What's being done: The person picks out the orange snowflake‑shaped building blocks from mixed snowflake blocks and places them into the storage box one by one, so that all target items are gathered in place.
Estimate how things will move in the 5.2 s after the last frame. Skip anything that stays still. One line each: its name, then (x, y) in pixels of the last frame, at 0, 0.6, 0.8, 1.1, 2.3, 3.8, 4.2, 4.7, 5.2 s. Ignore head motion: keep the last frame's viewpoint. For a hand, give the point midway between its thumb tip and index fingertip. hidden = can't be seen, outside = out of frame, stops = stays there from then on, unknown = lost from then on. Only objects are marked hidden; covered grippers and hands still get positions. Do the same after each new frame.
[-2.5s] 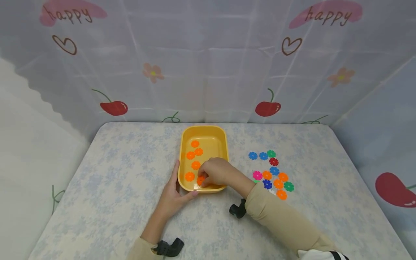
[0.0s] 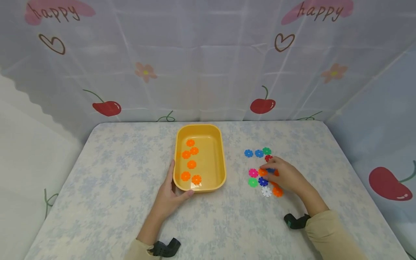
orange snowflake block: (263, 173) (263, 172) (263, 172) (263, 171) (264, 172) (260, 167) (232, 148) (204, 141) (201, 143)
right hand: (264, 174) (266, 173) (266, 172) (264, 172) (265, 172) (259, 167) (233, 149) (204, 143) (205, 147)

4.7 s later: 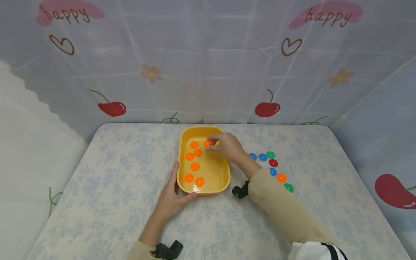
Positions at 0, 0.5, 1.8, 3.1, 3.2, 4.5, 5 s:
right hand: (208, 145) (208, 150) (204, 143) (283, 159) (283, 162) (282, 178) (281, 177)

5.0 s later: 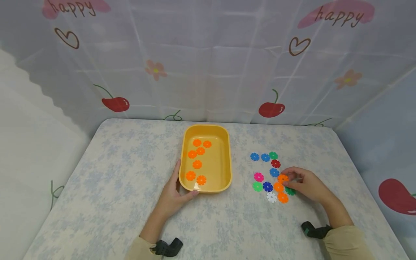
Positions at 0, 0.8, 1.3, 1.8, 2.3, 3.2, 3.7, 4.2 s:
orange snowflake block: (283, 178) (238, 149) (217, 147) (211, 154) stops
right hand: (283, 178) (240, 146) (217, 146) (211, 152) (211, 153) (211, 153) (215, 145) (255, 154)

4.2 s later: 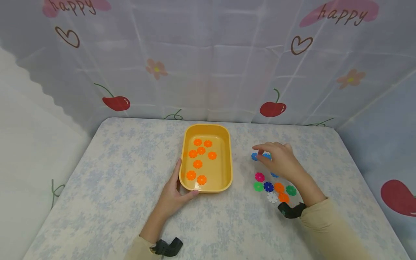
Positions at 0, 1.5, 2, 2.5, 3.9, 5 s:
orange snowflake block: (279, 188) (278, 188) (279, 188) (273, 179) (212, 165) (210, 171)
right hand: (256, 154) (280, 188) (280, 187) (275, 178) (211, 165) (209, 165)

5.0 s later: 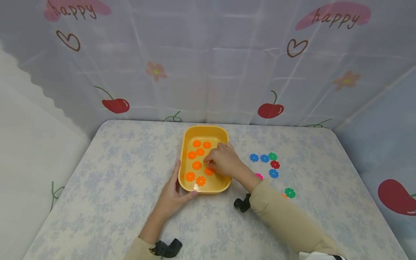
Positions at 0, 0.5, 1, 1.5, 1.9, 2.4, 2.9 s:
orange snowflake block: (284, 196) (284, 196) (284, 196) (284, 198) (279, 189) (243, 173) (213, 177)
right hand: (208, 166) (247, 156) (277, 191) (283, 199) (278, 188) (244, 173) (213, 177)

